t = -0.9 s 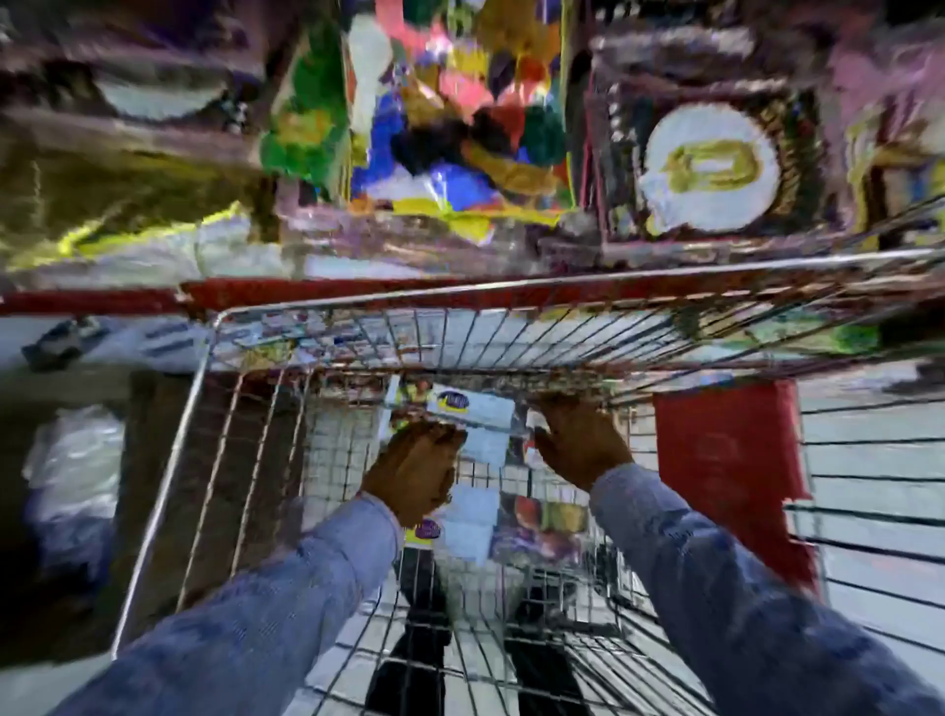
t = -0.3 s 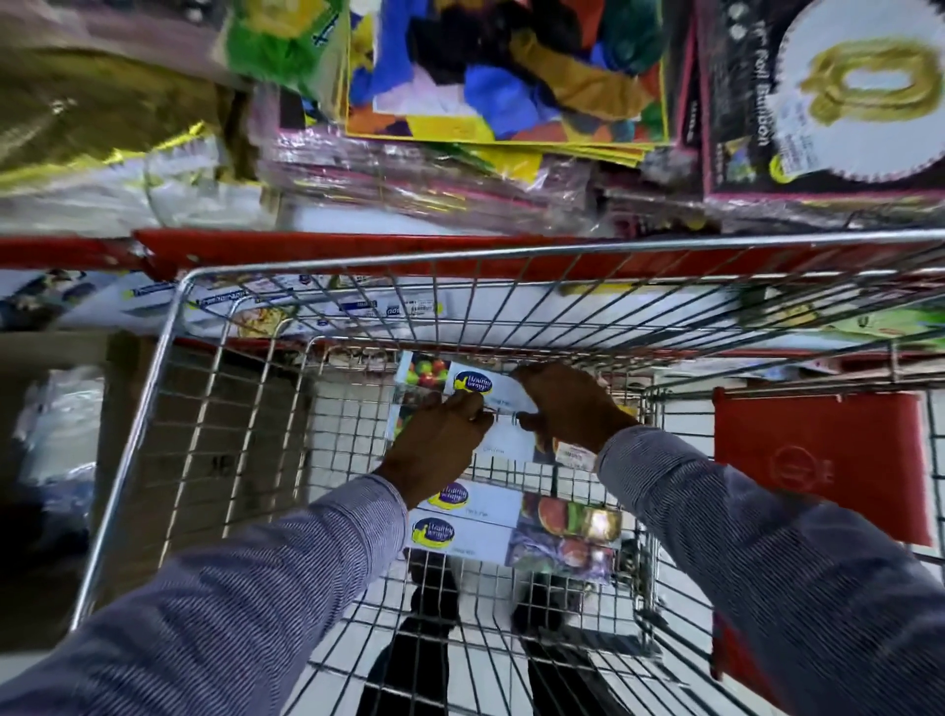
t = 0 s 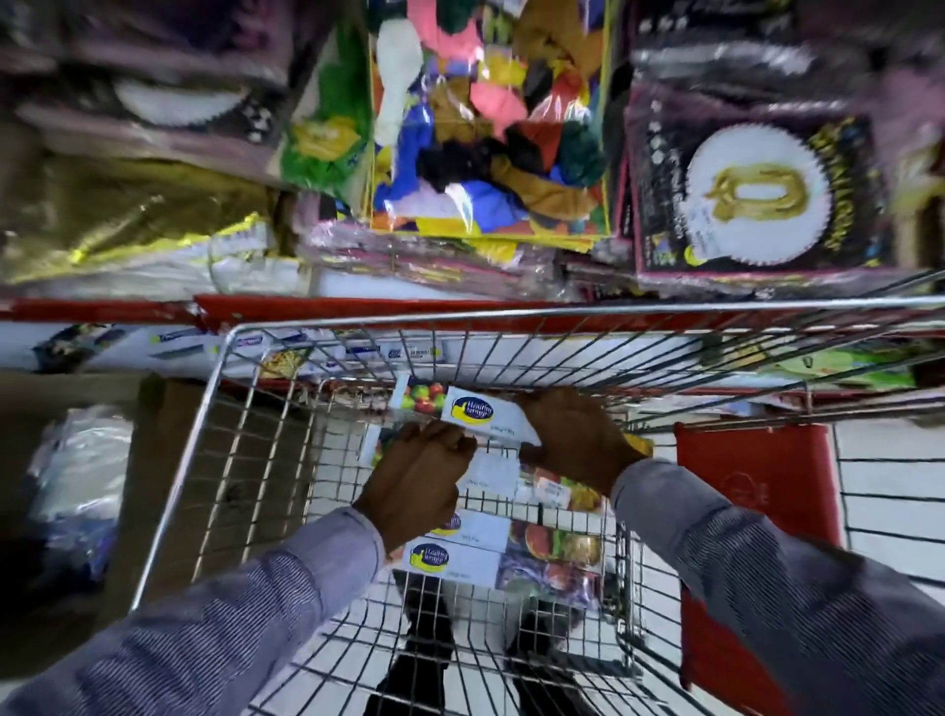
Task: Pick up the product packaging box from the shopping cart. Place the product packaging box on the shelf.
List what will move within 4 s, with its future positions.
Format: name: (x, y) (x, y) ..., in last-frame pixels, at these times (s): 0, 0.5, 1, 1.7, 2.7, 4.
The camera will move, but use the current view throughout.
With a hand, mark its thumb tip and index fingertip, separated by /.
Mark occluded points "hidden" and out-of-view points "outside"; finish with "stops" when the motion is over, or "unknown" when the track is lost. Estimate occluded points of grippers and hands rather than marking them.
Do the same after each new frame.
light blue cling film box: (517, 421) (635, 126) hidden hidden hidden hidden
light blue cling film box: (481, 471) (596, 349) hidden hidden hidden hidden
left hand: (440, 500)/(460, 451) (397, 519)/(500, 189) unknown
right hand: (521, 451)/(521, 409) (720, 293)/(698, 92) unknown

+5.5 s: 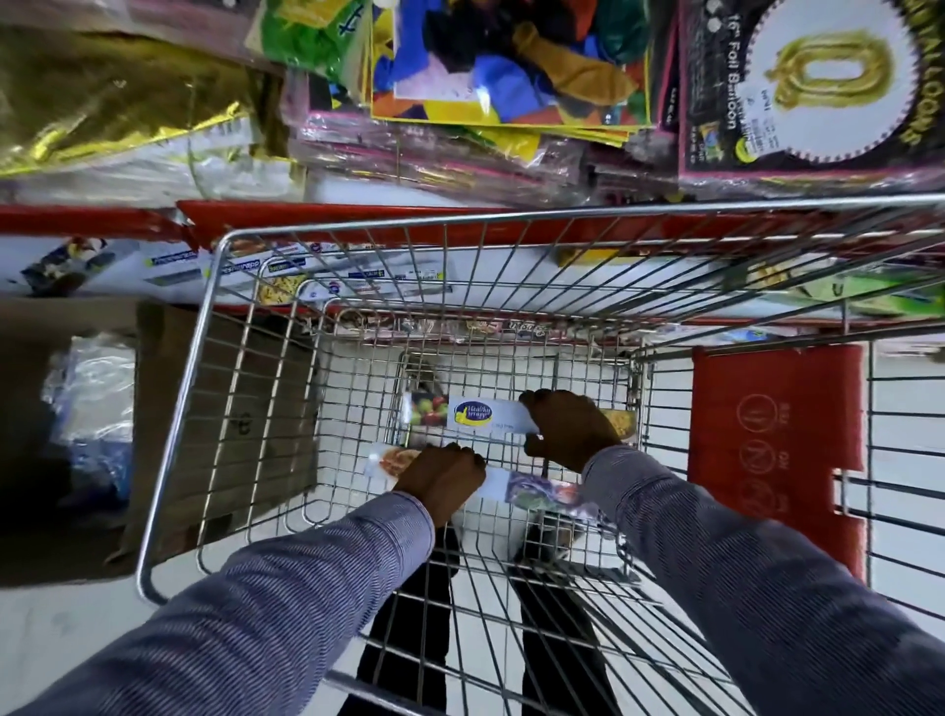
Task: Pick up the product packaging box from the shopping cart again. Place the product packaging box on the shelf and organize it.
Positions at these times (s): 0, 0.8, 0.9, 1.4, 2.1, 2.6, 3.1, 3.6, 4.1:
light blue cling film box: (490, 483) (775, 338) hidden hidden hidden hidden hidden hidden hidden

